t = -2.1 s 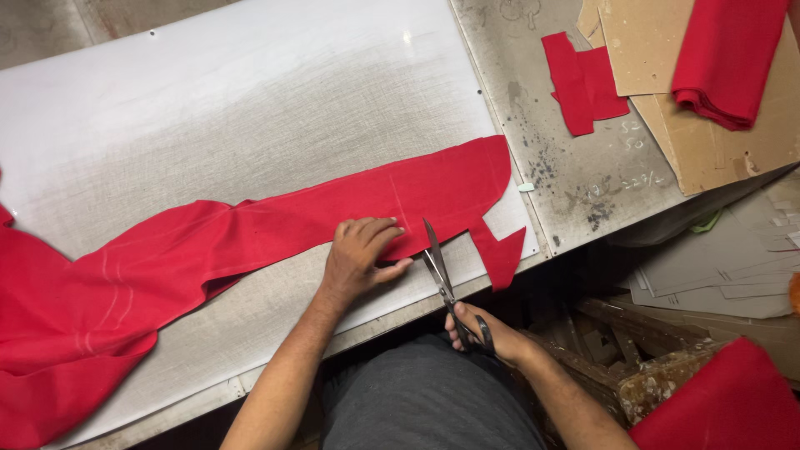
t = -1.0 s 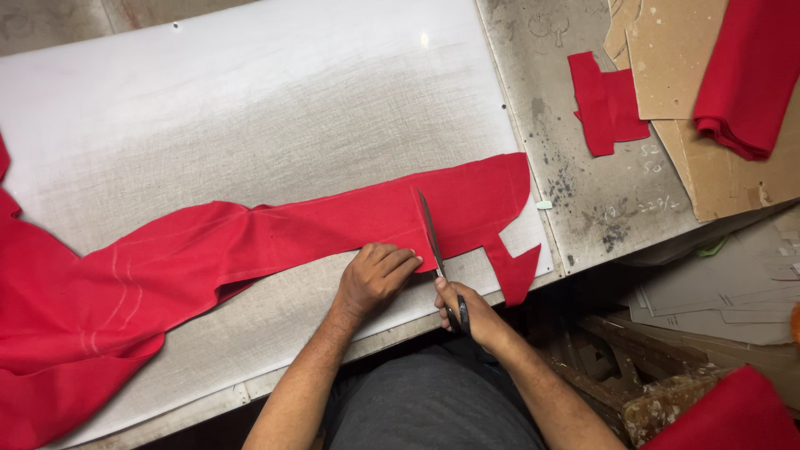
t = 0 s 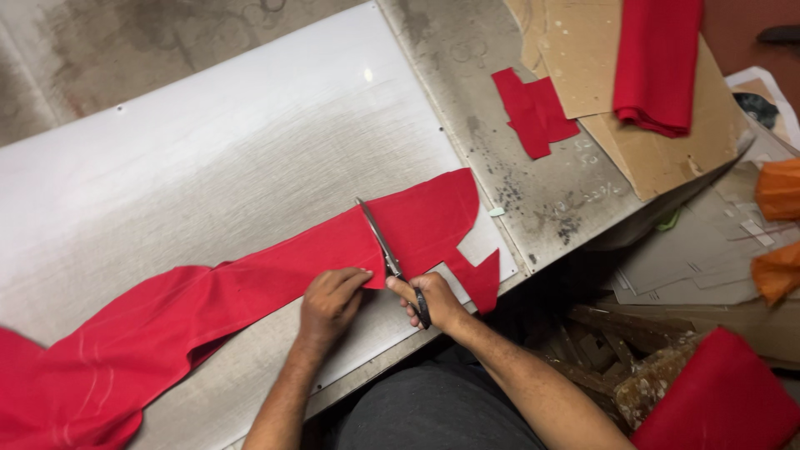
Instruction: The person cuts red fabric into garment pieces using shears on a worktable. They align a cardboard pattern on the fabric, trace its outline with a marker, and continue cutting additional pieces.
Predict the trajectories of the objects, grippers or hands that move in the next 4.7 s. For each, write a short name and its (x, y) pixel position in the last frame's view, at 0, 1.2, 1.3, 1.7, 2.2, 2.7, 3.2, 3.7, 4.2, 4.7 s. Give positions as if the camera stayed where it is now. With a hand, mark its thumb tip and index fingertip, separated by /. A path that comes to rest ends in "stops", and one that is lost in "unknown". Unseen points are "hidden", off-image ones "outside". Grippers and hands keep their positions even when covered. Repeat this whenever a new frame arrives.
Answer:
black-handled tailor's shears: (394, 265) (480, 309) (472, 313) (473, 340) (418, 314) (422, 318) (421, 316) (410, 294) (399, 274) (462, 334)
large red fabric with chalk marks: (131, 350) (88, 382) stops
small rectangular red fabric piece: hidden (340, 191) (328, 234) (338, 260) (340, 256) (340, 256) (341, 254) (341, 255) (341, 256) (351, 308)
left hand: (362, 287)/(367, 274) (322, 194)/(320, 199) (312, 239)/(294, 235) (355, 303)/(301, 282) (382, 319)/(355, 298) (390, 302)/(385, 293) (393, 304)/(388, 294) (398, 306)/(391, 295) (400, 306)/(392, 296) (341, 387)/(342, 374)
right hand: (392, 280)/(407, 307) (477, 341)/(478, 352) (474, 340)/(479, 356) (487, 362)/(501, 381) (426, 333)/(434, 354) (429, 336)/(440, 361) (425, 331)/(431, 357) (407, 311)/(422, 336) (396, 292)/(416, 318) (473, 332)/(482, 360)

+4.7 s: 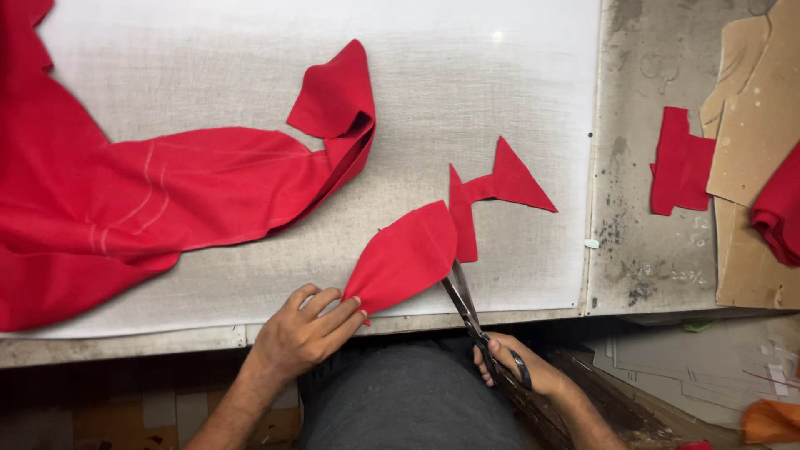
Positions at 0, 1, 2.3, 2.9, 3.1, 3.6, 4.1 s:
black-handled tailor's shears: (475, 330) (440, 324) (433, 300) (499, 318) (518, 328) (553, 349) (658, 222)
small rectangular red fabric piece: (402, 257) (370, 263) (367, 264) (369, 286) (459, 297) (588, 138) (588, 138)
red offcut with triangular tip: (500, 185) (500, 185) (500, 185) (500, 185) (500, 185) (454, 179) (392, 221)
small curved red offcut: hidden hidden (428, 244) (428, 244) (428, 244) (428, 244) (408, 260)
left hand: (356, 322)/(361, 312) (409, 295)/(404, 280) (400, 313)/(384, 296) (362, 297)/(360, 268) (446, 293)/(483, 259) (459, 189)/(433, 170) (386, 240)/(383, 225)
right hand: (490, 336)/(479, 361) (433, 349)/(442, 354) (440, 320)/(444, 343) (486, 332)/(478, 350) (491, 338)/(481, 353) (505, 349)/(493, 360) (597, 252)/(619, 235)

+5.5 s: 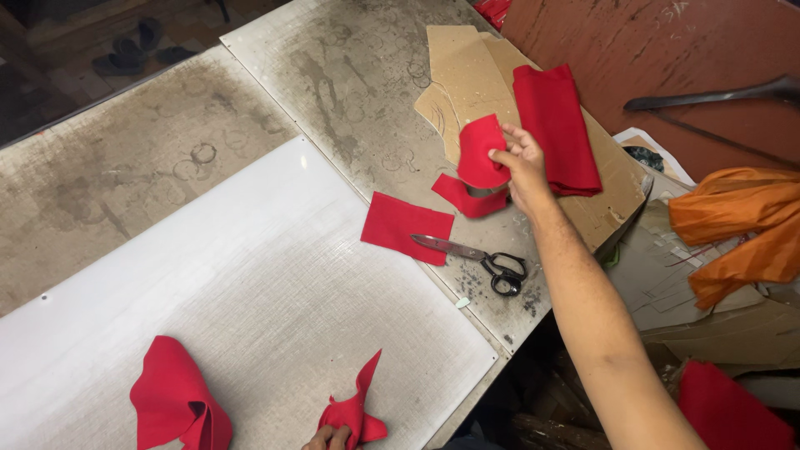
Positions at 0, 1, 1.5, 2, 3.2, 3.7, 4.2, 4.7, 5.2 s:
large red fabric with chalk marks: (175, 400) (175, 400) (175, 400) (175, 400) outside outside outside outside outside
small rectangular red fabric piece: (406, 228) (406, 228) (408, 229) (388, 166) stops
red offcut with triangular tip: (354, 410) (383, 413) (401, 418) outside hidden hidden hidden hidden hidden
small rounded red fabric piece: (481, 153) (443, 198) (413, 211) hidden (387, 169) stops
small narrow red fabric piece: (465, 199) (440, 219) (420, 230) hidden (388, 191) stops
left hand: (367, 432)/(353, 413) (386, 437)/(368, 419) outside/(387, 433) outside outside outside outside outside outside
right hand: (489, 147)/(497, 120) (441, 191)/(455, 166) (394, 215)/(394, 185) (337, 175)/(342, 138) (396, 243)/(410, 211) (407, 300)/(401, 286) (394, 271)/(410, 252) (415, 273)/(423, 270) (414, 281)/(422, 278)

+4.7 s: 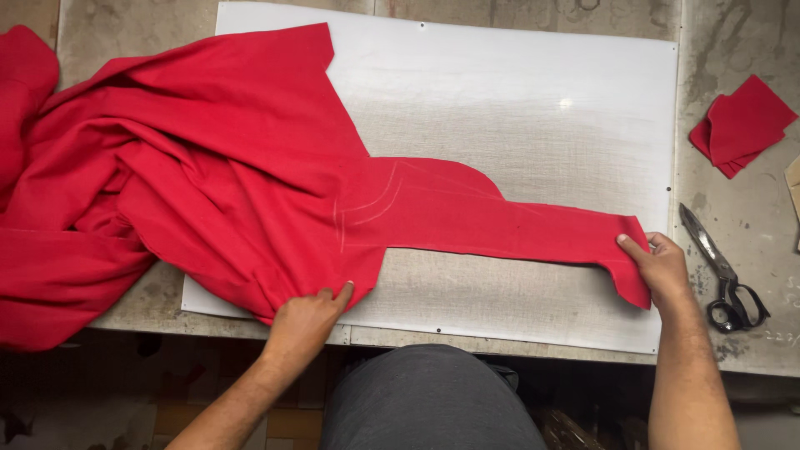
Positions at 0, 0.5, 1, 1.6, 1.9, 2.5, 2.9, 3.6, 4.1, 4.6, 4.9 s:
black-handled tailor's shears: (724, 271) (724, 271) (724, 271) (724, 271) (724, 271) (721, 269) (714, 269) (484, 277) (458, 258) (447, 243) (445, 241)
large red fabric with chalk marks: (256, 188) (256, 187) (254, 188) (243, 190) (249, 185) (249, 185) (249, 185) (285, 208) (296, 208) (302, 214) (305, 220)
left hand: (321, 313)/(343, 282) (360, 336)/(368, 279) (399, 246)/(387, 201) (320, 194)/(313, 165) (317, 198)/(305, 168) (311, 199)/(301, 170) (324, 228)/(325, 211) (378, 269)/(375, 264) (388, 270)/(386, 265) (394, 271)/(390, 267) (395, 271)/(391, 267)
right hand: (621, 238)/(626, 243) (616, 242)/(618, 248) (621, 242)/(631, 248) (624, 238)/(639, 240) (681, 274)/(704, 264) (722, 307)/(743, 294) (704, 298)/(728, 315) (513, 280)/(539, 292) (485, 257)/(511, 267) (478, 250)/(502, 250) (474, 254)/(497, 245)

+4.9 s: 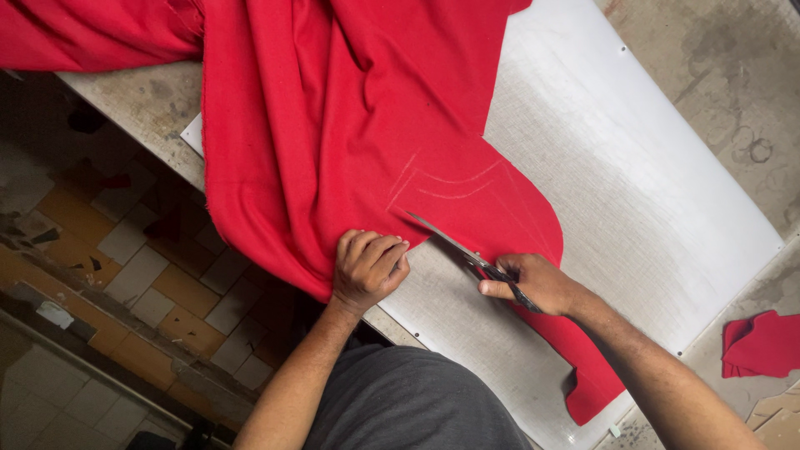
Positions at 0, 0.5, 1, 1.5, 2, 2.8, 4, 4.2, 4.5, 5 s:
black-handled tailor's shears: (480, 265) (479, 258) (472, 256) (565, 291) (645, 310) (650, 321) stops
large red fabric with chalk marks: (356, 138) (359, 145) (353, 141) (330, 65) outside stops
left hand: (402, 249)/(403, 243) (402, 249)/(404, 244) (399, 248)/(401, 244) (312, 176)/(306, 150) (467, 248)/(491, 225) (528, 323)/(561, 326) outside outside outside outside
right hand: (481, 287)/(499, 291) (485, 284)/(510, 293) (471, 281)/(500, 286) (545, 311)/(552, 329) (612, 337)/(639, 328) (558, 402)/(576, 413) outside outside outside outside

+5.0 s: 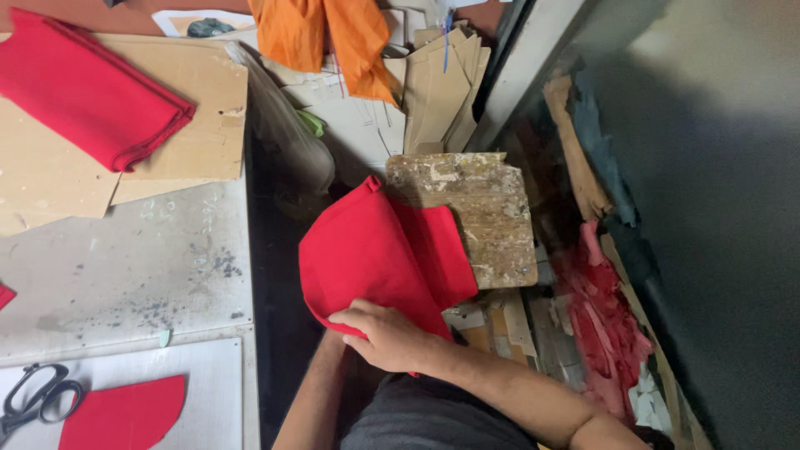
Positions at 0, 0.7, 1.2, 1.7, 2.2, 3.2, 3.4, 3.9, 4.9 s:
folded stack of red fabric panels: (381, 265) (421, 238) (426, 248) (415, 257) (457, 245) hidden hidden hidden hidden
long red fabric panel: hidden hidden hidden (391, 276) (366, 284) (254, 385) outside outside outside
left hand: (364, 262)/(365, 241) (378, 233)/(389, 216) (384, 265)/(393, 251) (331, 275)/(334, 258) (310, 279)/(301, 258) outside outside outside outside
right hand: (346, 338)/(333, 316) (376, 298)/(369, 284) (402, 276)/(420, 238) (495, 227)/(504, 209) (510, 228)/(503, 200) (273, 352)/(213, 336) (208, 344)/(160, 340) (205, 313)/(215, 318) (146, 261)/(163, 270)

